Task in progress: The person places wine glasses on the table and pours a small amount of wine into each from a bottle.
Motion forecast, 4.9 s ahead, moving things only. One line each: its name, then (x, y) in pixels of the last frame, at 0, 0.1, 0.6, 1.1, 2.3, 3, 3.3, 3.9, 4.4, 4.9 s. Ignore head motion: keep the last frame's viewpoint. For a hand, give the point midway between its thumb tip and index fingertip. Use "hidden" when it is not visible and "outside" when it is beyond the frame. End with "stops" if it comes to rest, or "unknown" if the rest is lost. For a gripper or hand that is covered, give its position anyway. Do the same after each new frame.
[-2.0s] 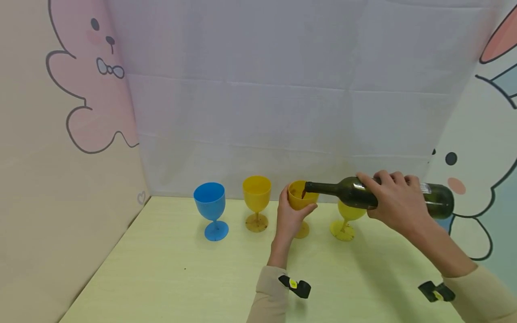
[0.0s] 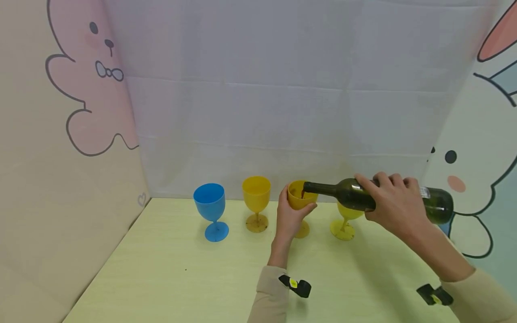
dark green wine bottle: (381, 197) (381, 198) (382, 201) (381, 206) (388, 219) (382, 222) (376, 223) (374, 225) (370, 222) (374, 220)
left hand: (300, 193) (300, 193) (301, 193) (300, 193) (301, 193) (296, 190) (290, 192) (261, 196) (247, 197) (248, 191)
right hand: (361, 195) (361, 196) (361, 199) (360, 204) (367, 215) (364, 217) (361, 218) (361, 218) (360, 214) (363, 212)

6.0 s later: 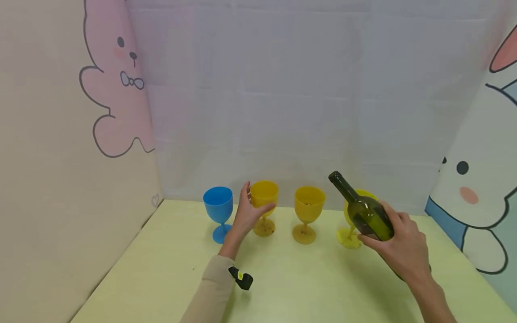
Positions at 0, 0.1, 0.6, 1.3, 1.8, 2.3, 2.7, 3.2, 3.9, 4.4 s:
dark green wine bottle: (378, 228) (378, 228) (376, 226) (374, 226) (369, 215) (357, 195) (348, 188) (338, 186) (329, 184) (328, 183)
right hand: (369, 220) (369, 219) (368, 220) (367, 218) (358, 209) (347, 194) (336, 187) (326, 184) (316, 184) (314, 185)

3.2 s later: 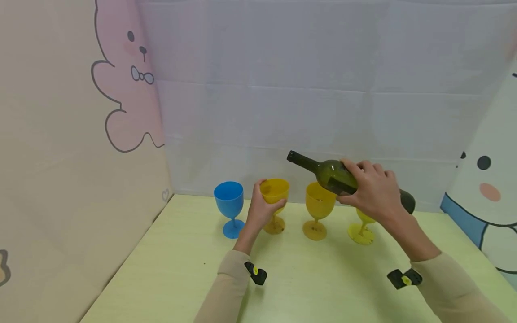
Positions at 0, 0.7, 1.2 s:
dark green wine bottle: (351, 182) (342, 179) (341, 179)
right hand: (339, 180) (329, 179) (326, 181)

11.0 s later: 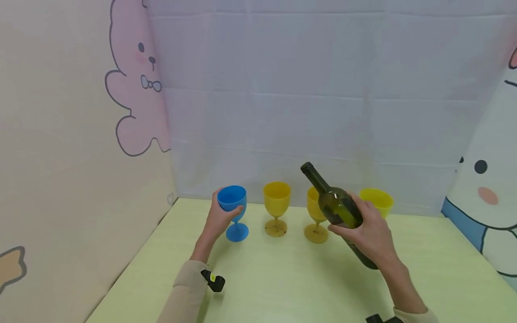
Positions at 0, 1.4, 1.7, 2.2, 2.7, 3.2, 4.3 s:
dark green wine bottle: (347, 214) (349, 211) (348, 211) (349, 210) (348, 211) (342, 206) (298, 188)
right hand: (336, 209) (339, 207) (338, 208) (340, 206) (339, 206) (333, 203) (288, 187)

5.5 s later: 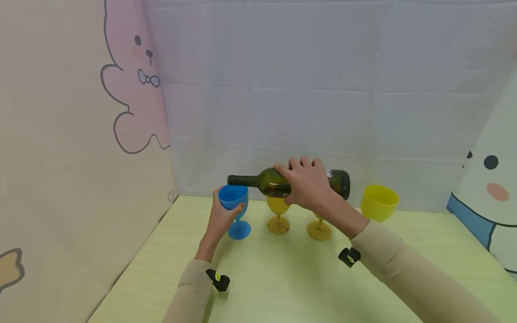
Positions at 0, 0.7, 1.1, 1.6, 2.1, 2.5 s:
dark green wine bottle: (290, 183) (291, 181) (291, 178) (293, 175) (292, 173) (290, 168)
right hand: (278, 185) (278, 184) (277, 176) (278, 172) (278, 169) (276, 167)

